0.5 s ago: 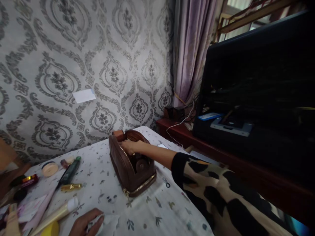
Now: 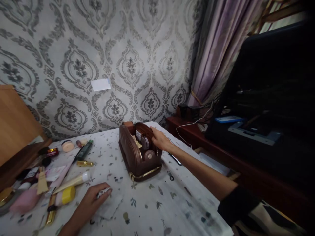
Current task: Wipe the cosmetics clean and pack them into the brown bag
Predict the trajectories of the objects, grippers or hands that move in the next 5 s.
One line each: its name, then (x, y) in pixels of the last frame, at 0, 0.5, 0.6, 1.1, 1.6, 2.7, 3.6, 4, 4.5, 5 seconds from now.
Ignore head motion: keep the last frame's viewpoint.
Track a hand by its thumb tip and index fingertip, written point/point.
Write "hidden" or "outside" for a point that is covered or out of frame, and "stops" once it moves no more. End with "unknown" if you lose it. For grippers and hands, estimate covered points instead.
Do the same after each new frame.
white wipe: (109, 205) (109, 201) (107, 201) (98, 196) (93, 194) (94, 187) (89, 184) (59, 179) (9, 189) outside
left hand: (111, 189)/(109, 197) (110, 187)/(105, 197) (108, 187)/(105, 196) (99, 179)/(96, 188) (92, 175)/(93, 179) (88, 175)/(91, 176) (82, 172)/(85, 173) (45, 170)/(50, 169) (18, 188)/(16, 183) (6, 185)/outside
right hand: (151, 137)/(147, 127) (133, 147)/(132, 146) (117, 166)/(120, 170) (96, 169)/(104, 177) (91, 177)/(98, 183) (97, 171)/(104, 176) (98, 168)/(101, 180) (99, 168)/(99, 176) (98, 168)/(98, 177) (93, 178)/(94, 183)

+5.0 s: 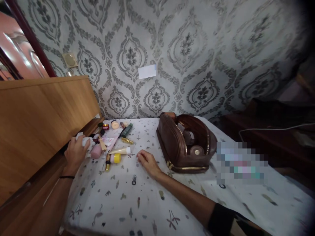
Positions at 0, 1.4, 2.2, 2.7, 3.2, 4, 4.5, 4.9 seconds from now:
white wipe: (86, 143) (142, 162) (138, 162) (136, 161) (139, 165) (140, 165) (140, 165) (132, 167)
frosted jar with gold lid: hidden (147, 164) (144, 165) (143, 167) (145, 170) (146, 170) (146, 170) (138, 172)
left hand: (89, 140)/(85, 137) (141, 152)/(142, 151) (146, 169)/(139, 155) (144, 166)/(139, 156) (147, 171)/(141, 159) (148, 170)/(140, 158) (147, 170)/(140, 158) (139, 172)/(134, 160)
right hand: (137, 154)/(137, 159) (154, 154)/(145, 155) (150, 158)/(136, 160) (160, 172)/(150, 179) (272, 172)/(277, 174) (268, 159)/(274, 159) (263, 153)/(268, 152) (312, 188)/(303, 192)

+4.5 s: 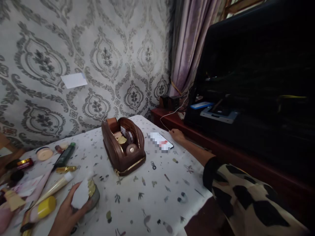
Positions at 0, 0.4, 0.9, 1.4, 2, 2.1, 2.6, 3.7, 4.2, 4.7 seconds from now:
white wipe: (81, 194) (69, 204) (74, 184) (89, 193) (82, 189) (82, 188) (80, 194) (70, 195) (75, 191) (71, 197)
frosted jar with gold lid: (92, 193) (81, 204) (87, 185) (96, 191) (93, 188) (92, 188) (86, 192) (85, 189) (84, 188) (84, 194)
left hand: (89, 195)/(83, 184) (79, 205)/(74, 191) (83, 185)/(79, 172) (92, 194)/(96, 178) (86, 188)/(87, 173) (85, 187)/(88, 175) (79, 186)/(84, 175) (77, 184)/(82, 177) (86, 188)/(85, 176) (81, 188)/(85, 180)
right hand: (167, 131)/(169, 129) (185, 142)/(184, 145) (81, 217)/(84, 176) unknown

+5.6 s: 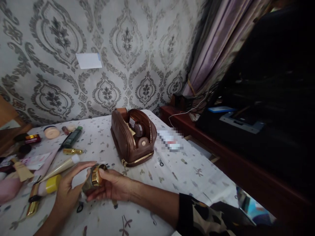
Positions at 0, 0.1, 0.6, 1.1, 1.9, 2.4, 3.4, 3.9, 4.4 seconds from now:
white wipe: (80, 178) (81, 179) (85, 181) (93, 178) (87, 172) (86, 175) (90, 184) (93, 190) hidden
frosted jar with gold lid: (94, 180) (94, 180) (96, 177) (100, 173) (97, 168) (97, 165) (95, 167) (99, 160) (118, 139)
left hand: (91, 171)/(95, 166) (93, 174)/(96, 164) (97, 175)/(97, 164) (101, 181)/(98, 162) (97, 173)/(93, 157) (92, 168)/(92, 158) unknown
right hand: (102, 168)/(86, 185) (102, 166)/(87, 186) (103, 164)/(90, 183) (104, 163)/(92, 175) (99, 173)/(101, 168) (105, 160)/(104, 165) (97, 183)/(94, 160) (101, 173)/(99, 155) (123, 144)/(127, 125)

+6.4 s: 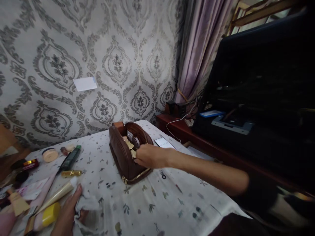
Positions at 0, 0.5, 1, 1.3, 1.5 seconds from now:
white wipe: (88, 208) (88, 212) (88, 214) stops
right hand: (135, 161)/(141, 163) (139, 173)/(138, 167) (136, 181)/(132, 173) (133, 179)/(130, 173) (136, 175)/(136, 170)

